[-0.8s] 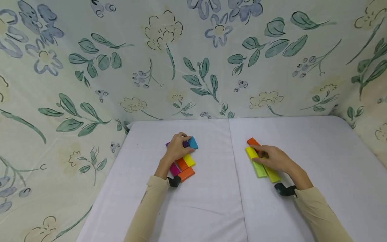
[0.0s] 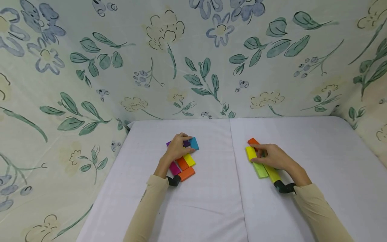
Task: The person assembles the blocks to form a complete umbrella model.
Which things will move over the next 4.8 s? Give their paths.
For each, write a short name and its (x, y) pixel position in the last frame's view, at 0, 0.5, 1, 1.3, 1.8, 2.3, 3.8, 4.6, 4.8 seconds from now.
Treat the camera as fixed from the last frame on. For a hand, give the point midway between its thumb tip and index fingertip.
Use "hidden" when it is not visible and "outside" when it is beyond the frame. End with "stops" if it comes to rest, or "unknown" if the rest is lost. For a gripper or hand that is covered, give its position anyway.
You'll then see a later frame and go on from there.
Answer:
blue block: (194, 143) (194, 144) (195, 144) (198, 145) (203, 149) (208, 149) (215, 150) stops
short yellow block: (251, 153) (250, 153) (250, 152) (249, 152) (245, 150) (233, 157) (221, 168) (217, 165) (216, 164)
left hand: (196, 144) (197, 144) (199, 144) (202, 146) (206, 149) (211, 150) (217, 147) stops
right hand: (255, 154) (254, 154) (254, 152) (253, 152) (249, 151) (237, 158) (224, 170) (220, 167) (220, 167)

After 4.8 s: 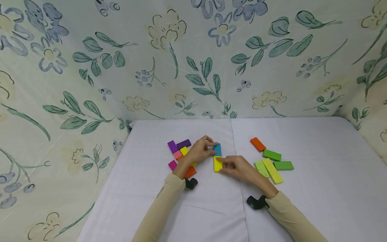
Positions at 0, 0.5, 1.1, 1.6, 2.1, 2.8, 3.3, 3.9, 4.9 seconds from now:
light green block: (262, 169) (262, 169) (262, 169) (262, 169) (262, 169) (262, 169) (262, 170) (258, 168) (227, 177)
left hand: (220, 148) (220, 148) (221, 148) (221, 148) (221, 150) (220, 158) stops
right hand: (221, 166) (221, 167) (219, 168) (220, 168) (224, 167) (266, 167) (265, 171) (260, 170) (229, 179)

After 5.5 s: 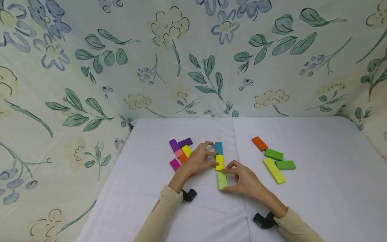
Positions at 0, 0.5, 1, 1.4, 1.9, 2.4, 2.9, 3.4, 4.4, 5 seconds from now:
left hand: (222, 157) (222, 158) (223, 159) (223, 162) (224, 166) (222, 162) (223, 160) (222, 160) (224, 167) (224, 167)
right hand: (224, 182) (223, 180) (224, 180) (224, 179) (252, 173) (224, 185) (224, 183) (224, 184) (275, 168) (279, 171)

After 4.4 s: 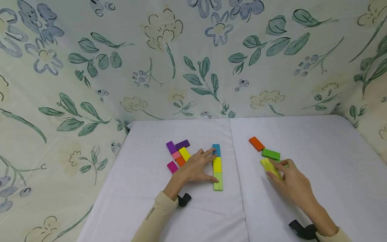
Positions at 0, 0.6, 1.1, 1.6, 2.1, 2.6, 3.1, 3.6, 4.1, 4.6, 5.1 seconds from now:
long lime-yellow block: (271, 170) (268, 168) (265, 166) (252, 160) (232, 141) (226, 141) stops
left hand: (221, 168) (221, 168) (221, 168) (221, 168) (221, 168) (221, 167) (221, 168) (221, 168) (221, 168) (221, 167) (200, 156)
right hand: (271, 169) (276, 171) (272, 169) (257, 161) (237, 142) (231, 141) (231, 142) (227, 139) (221, 144) stops

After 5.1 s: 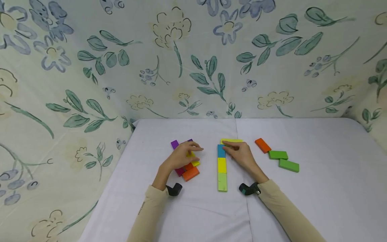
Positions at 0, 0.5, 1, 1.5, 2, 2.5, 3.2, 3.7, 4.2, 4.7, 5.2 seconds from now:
long bright yellow block: (192, 157) (192, 159) (195, 158) (195, 157) (196, 156) (196, 155) (205, 140) (211, 140) stops
left hand: (205, 156) (199, 159) (203, 156) (199, 156) (199, 155) (199, 155) (208, 141) (214, 140) stops

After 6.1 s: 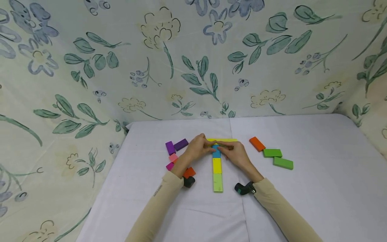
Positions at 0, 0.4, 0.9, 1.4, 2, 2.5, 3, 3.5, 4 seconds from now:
orange block: (257, 144) (257, 144) (257, 144) (257, 144) (252, 145) (251, 144) (250, 144) (245, 138) (243, 138)
right hand: (221, 145) (235, 143) (262, 144) (261, 145) (257, 145) (255, 144) (254, 145) (249, 139) (248, 138)

